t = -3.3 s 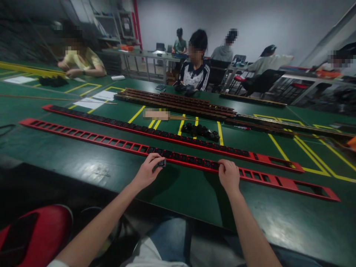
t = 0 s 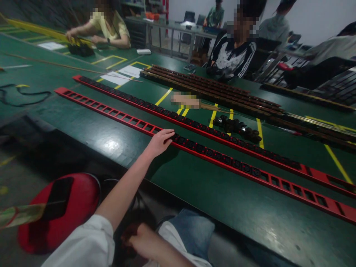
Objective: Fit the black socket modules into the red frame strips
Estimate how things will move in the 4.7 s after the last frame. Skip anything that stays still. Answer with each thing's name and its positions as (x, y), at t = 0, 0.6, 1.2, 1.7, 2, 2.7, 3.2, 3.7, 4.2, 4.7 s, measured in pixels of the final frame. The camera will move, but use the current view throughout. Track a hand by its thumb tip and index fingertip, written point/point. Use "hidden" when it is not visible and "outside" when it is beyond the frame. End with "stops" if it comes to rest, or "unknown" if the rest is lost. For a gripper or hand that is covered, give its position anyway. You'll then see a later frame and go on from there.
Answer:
black socket module: (169, 136) (170, 137) (173, 140) (176, 142) stops
black socket module: hidden hidden hidden hidden hidden hidden (257, 140) (288, 176) (283, 188) (270, 185)
left hand: (171, 139)/(176, 134) (173, 139)/(179, 135) (173, 140)/(178, 136) (194, 151)/(196, 143) (235, 173)/(234, 159) (244, 180)/(241, 168) stops
right hand: (125, 246)/(118, 243) (125, 245)/(119, 243) (209, 210)/(203, 204) (277, 181)/(274, 174) (272, 183)/(271, 176) (274, 177)/(272, 172) (257, 143)/(259, 135) (292, 177)/(287, 167) (274, 186)/(282, 185) (261, 184)/(270, 186)

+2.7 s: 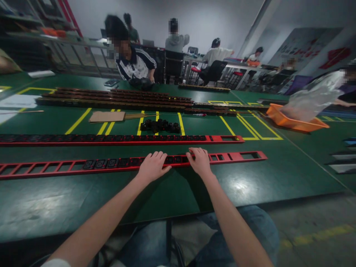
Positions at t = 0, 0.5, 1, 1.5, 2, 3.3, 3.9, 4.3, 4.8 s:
black socket module: hidden (177, 129) (194, 148) (193, 158) (188, 159) (188, 160) (186, 159) (188, 160) (191, 159)
right hand: (188, 152)/(188, 149) (177, 131)/(177, 125) (195, 147)/(193, 141) (189, 159)/(191, 156) (184, 162)/(188, 161) (185, 161)/(185, 159) (186, 161)/(184, 159) (185, 163)/(185, 161) (190, 160)/(188, 156)

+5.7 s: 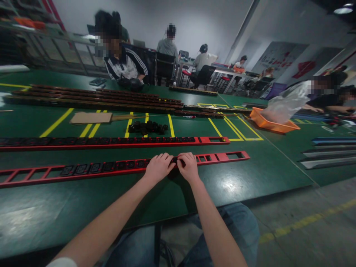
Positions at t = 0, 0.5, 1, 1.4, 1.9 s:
black socket module: hidden hidden hidden (159, 130) (182, 127)
right hand: (179, 160)/(178, 161) (179, 160)/(177, 160) (172, 145)/(171, 141) (157, 133)/(158, 130) (180, 128)/(181, 122)

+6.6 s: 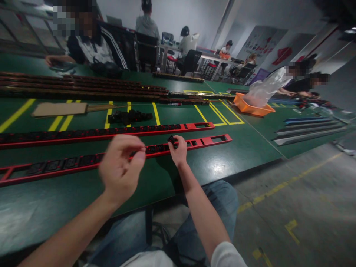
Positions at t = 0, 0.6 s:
left hand: (150, 147)/(151, 142) (162, 151)/(163, 145)

